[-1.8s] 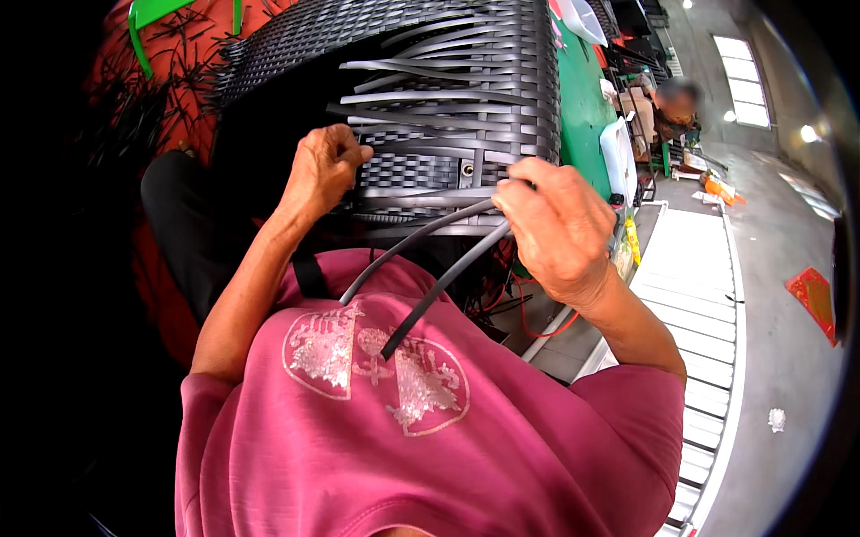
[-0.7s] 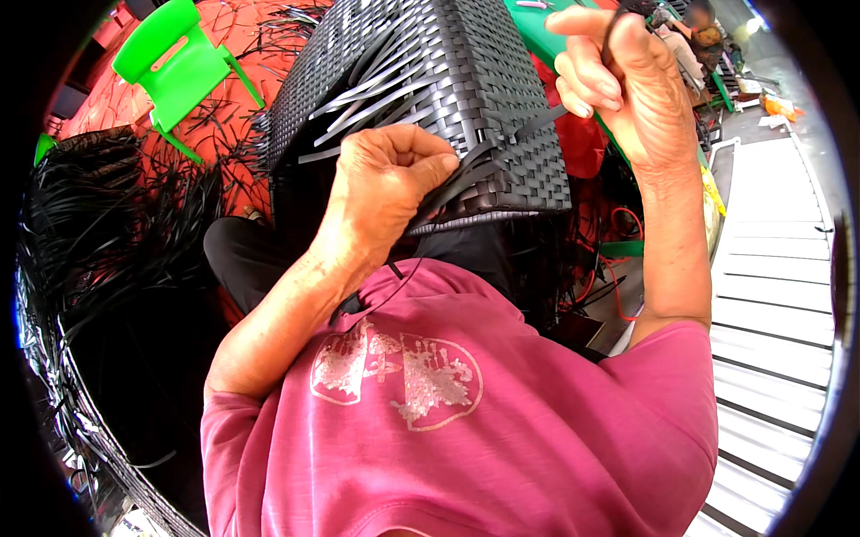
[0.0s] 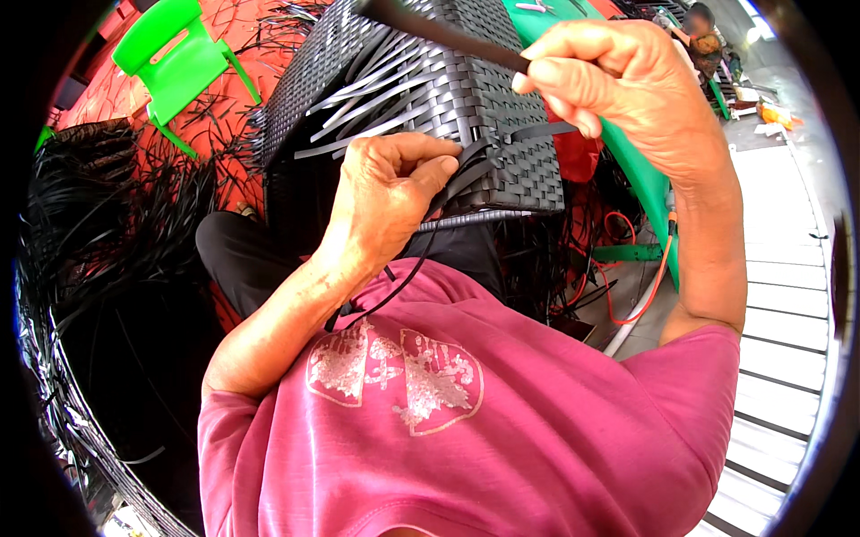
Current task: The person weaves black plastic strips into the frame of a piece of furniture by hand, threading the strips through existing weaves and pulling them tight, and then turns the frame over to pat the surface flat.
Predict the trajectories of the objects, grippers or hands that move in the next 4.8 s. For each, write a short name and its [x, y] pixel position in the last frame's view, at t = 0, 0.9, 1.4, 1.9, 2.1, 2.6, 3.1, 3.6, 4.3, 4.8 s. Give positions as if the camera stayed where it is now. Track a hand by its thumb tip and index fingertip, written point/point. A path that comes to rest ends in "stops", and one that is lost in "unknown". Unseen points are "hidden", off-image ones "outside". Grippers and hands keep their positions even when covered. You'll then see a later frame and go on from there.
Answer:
black woven furniture frame: [423, 101] [465, 94] [465, 104] [471, 104] [472, 103] [470, 103] [459, 103] [458, 106] [456, 104] [448, 139]
black plastic weaving strip: [464, 43] [513, 129] [503, 113] [509, 136] [509, 134] [503, 137] [490, 138] [499, 138] [482, 139] [448, 114]
left hand: [448, 167]/[456, 153] [463, 161]/[452, 163] [444, 171]/[438, 169] [445, 166]/[446, 154] [452, 165]/[455, 150] [452, 165]/[458, 152] [448, 171]/[451, 159] [455, 167]/[456, 155] [453, 172]/[450, 154] [427, 88]/[423, 83]
right hand: [534, 68]/[510, 68] [548, 132]/[531, 122] [545, 118]/[532, 122] [550, 141]/[528, 141] [549, 142]/[524, 145] [528, 138]/[534, 147] [509, 140]/[535, 146] [532, 129]/[556, 136] [499, 134]/[522, 141] [474, 117]/[454, 90]

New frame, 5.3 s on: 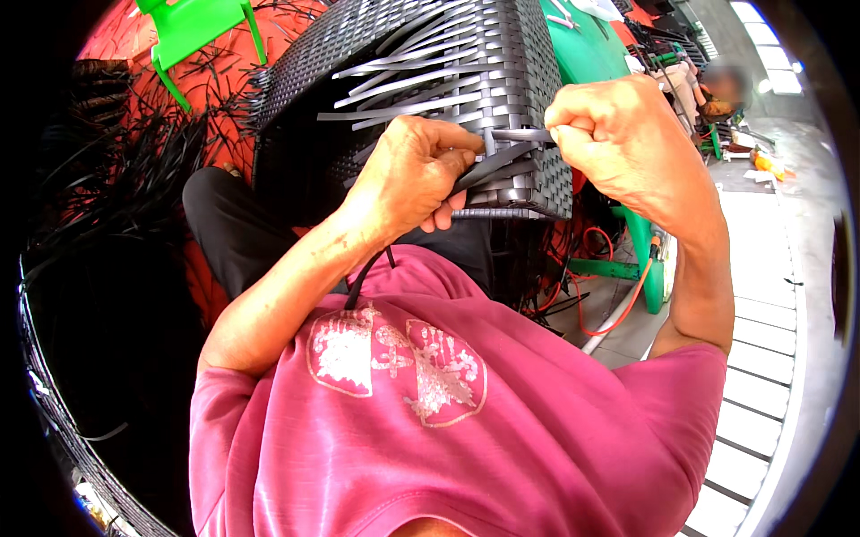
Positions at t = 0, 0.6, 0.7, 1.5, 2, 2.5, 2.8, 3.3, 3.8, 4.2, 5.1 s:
black woven furniture frame: [430, 87] [426, 93] [428, 93] [436, 90] [436, 90] [436, 90] [436, 90] [436, 90] [456, 92] [445, 91] [440, 93]
black plastic weaving strip: [521, 136] [511, 137] [514, 134] [396, 125] [496, 137] [487, 85] [556, 15] [608, 154] [544, 142] [545, 143] [525, 144]
left hand: [475, 153]/[483, 156] [480, 155]/[501, 153] [477, 152]/[500, 151] [297, 107]/[303, 112] [449, 150]/[452, 135] [453, 55]/[451, 41] outside [489, 118]/[490, 114] [496, 154]/[501, 162] [497, 153]/[508, 153] [488, 150]/[491, 141]
right hand: [562, 125]/[567, 126] [545, 123]/[557, 117] [549, 126]/[561, 121] [556, 118]/[552, 94] [534, 132]/[527, 111] [520, 111]/[517, 104] [579, 75]/[564, 52] [715, 113]/[666, 86] [579, 134]/[580, 139] [568, 130]/[604, 145] [539, 147]/[560, 153]

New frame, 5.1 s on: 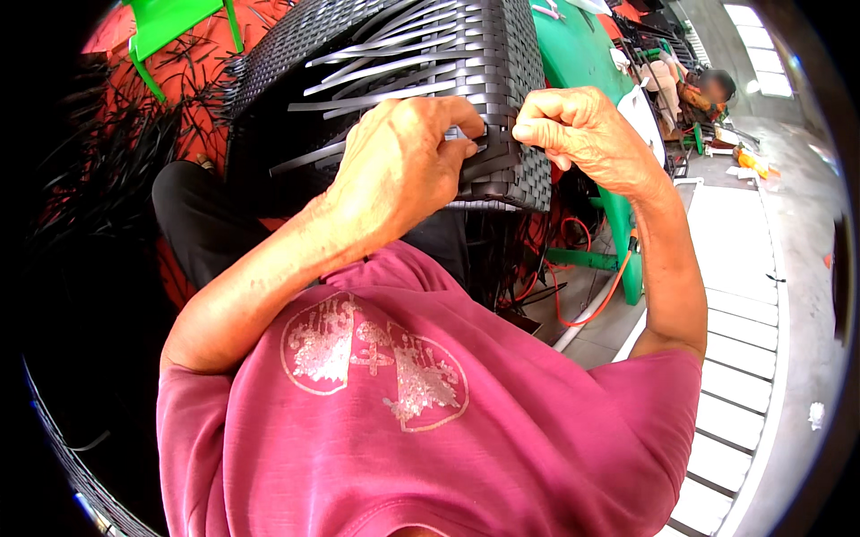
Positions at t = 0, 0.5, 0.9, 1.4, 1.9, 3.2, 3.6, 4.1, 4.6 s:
black woven furniture frame: [410, 81] [394, 67] [368, 91] [371, 95] [374, 98] [375, 93] [388, 97] [401, 81] [417, 80]
black plastic weaving strip: [500, 133] [404, 119] [457, 137] [446, 125] [445, 140] [407, 127] [374, 118] hidden hidden
black plastic weaving strip: hidden hidden hidden hidden hidden hidden [363, 173] [414, 95] [527, 270]
left hand: [461, 140]/[464, 131] [375, 86]/[381, 88] [423, 152]/[415, 158] [442, 162]/[423, 152] [442, 162]/[436, 145] [388, 147]/[387, 151] [307, 120]/[310, 117] [341, 92]/[345, 85] [419, 134]/[422, 143]
right hand: [514, 137]/[536, 143] [442, 129]/[434, 118] [484, 122]/[500, 123] [472, 120]/[479, 124] [471, 128]/[460, 118] [445, 133]/[437, 118] [512, 136]/[516, 115] [480, 138]/[490, 123] [621, 226]/[521, 126]

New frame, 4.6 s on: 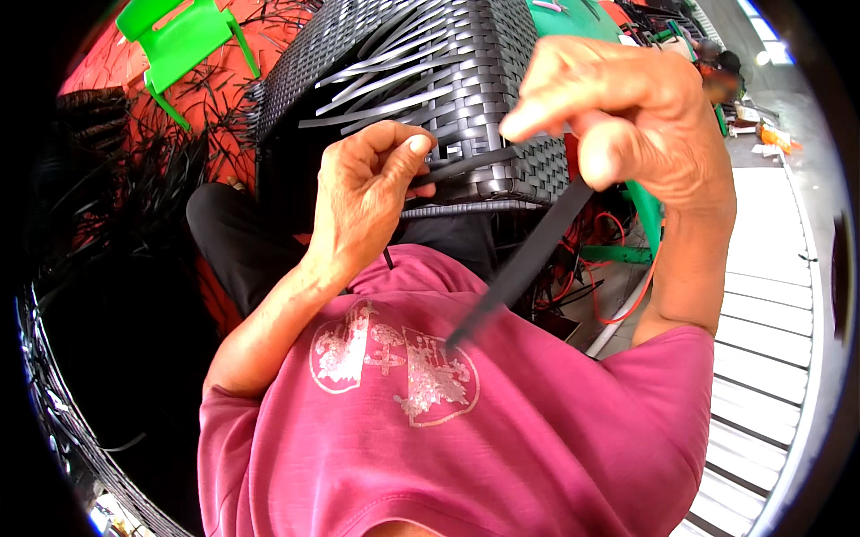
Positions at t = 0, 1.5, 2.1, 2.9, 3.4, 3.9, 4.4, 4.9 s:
black woven furniture frame: [423, 91] [395, 115] [395, 115] [434, 105] [437, 102] [423, 107] [419, 110] [415, 112]
black plastic weaving strip: hidden [367, 130] [610, 35] [564, 120] [597, 59] [546, 127] [544, 147] [537, 150]
left hand: [432, 142]/[437, 151] [254, 134]/[265, 129] [400, 181]/[424, 176] [469, 182]/[482, 152] [483, 204]/[477, 149] [498, 246]/[498, 144] unknown
right hand: [605, 208]/[513, 125] [516, 83]/[518, 53] [595, 74]/[554, 67] [633, 136]/[615, 104] [643, 120]/[594, 71] [581, 132]/[554, 112] [577, 148]/[561, 132] [561, 160]/[556, 140]

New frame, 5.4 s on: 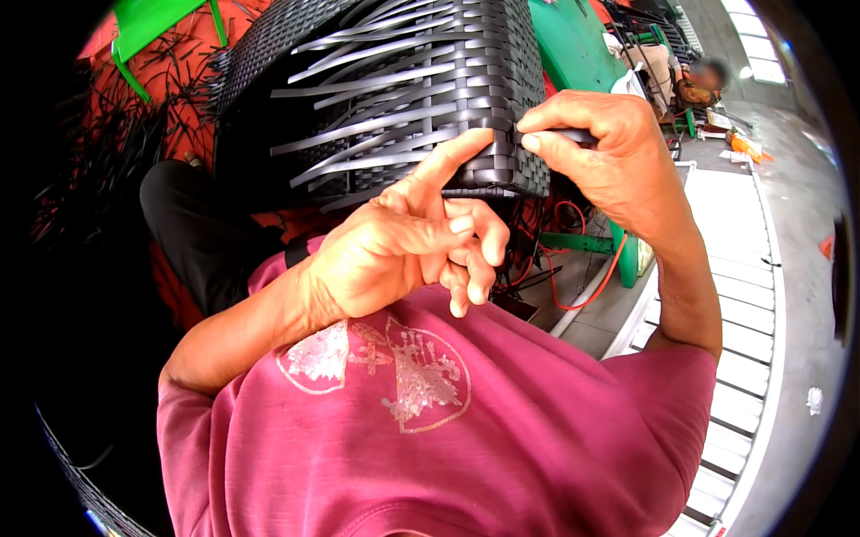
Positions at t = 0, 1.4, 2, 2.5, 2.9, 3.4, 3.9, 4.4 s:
black plastic weaving strip: [571, 136] [556, 141] [530, 147] [527, 146] [525, 145] [519, 145] [548, 125] [517, 137]
left hand: [476, 211]/[495, 137] [500, 249]/[481, 140] [492, 245]/[481, 139] [467, 215]/[486, 134] [467, 216]/[486, 135] [482, 223]/[487, 136] [477, 222]/[474, 151] [425, 145]/[434, 123]
right hand: [535, 140]/[532, 129] [574, 160]/[574, 137] [550, 160]/[549, 137] [554, 153]/[552, 142] [553, 150]/[551, 139] [543, 149]/[538, 141] [527, 131]/[518, 120] [531, 134]/[531, 127]

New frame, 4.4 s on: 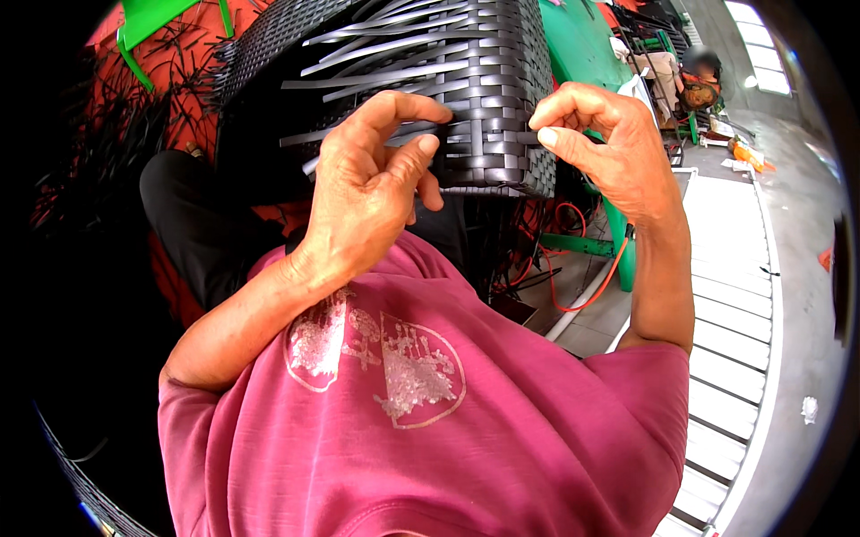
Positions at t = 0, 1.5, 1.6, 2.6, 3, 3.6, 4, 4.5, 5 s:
black woven furniture frame: [410, 78] [420, 152] [419, 152] [373, 93] [370, 93] [371, 96] [366, 99] [379, 93] [396, 90]
black plastic weaving strip: [527, 137] [514, 135] [512, 132] [337, 110] [337, 110] [337, 110] [337, 110] [337, 110] hidden
black plastic weaving strip: hidden hidden hidden [465, 99] [461, 147] [460, 147] [459, 148] [431, 175] hidden
left hand: [436, 140]/[446, 119] [490, 133]/[486, 138] [491, 126]/[486, 133] [435, 154]/[427, 133] [430, 140]/[439, 133] [443, 134]/[455, 130] [450, 146]/[465, 139] [450, 145]/[462, 149] [275, 122]/[274, 118]
right hand: [542, 134]/[542, 127] [532, 136]/[534, 129] [535, 136]/[536, 123] [499, 126]/[499, 117] [505, 155]/[496, 140] [478, 136]/[479, 135] [473, 150]/[489, 148] [461, 172]/[467, 110] [475, 193]/[481, 177]

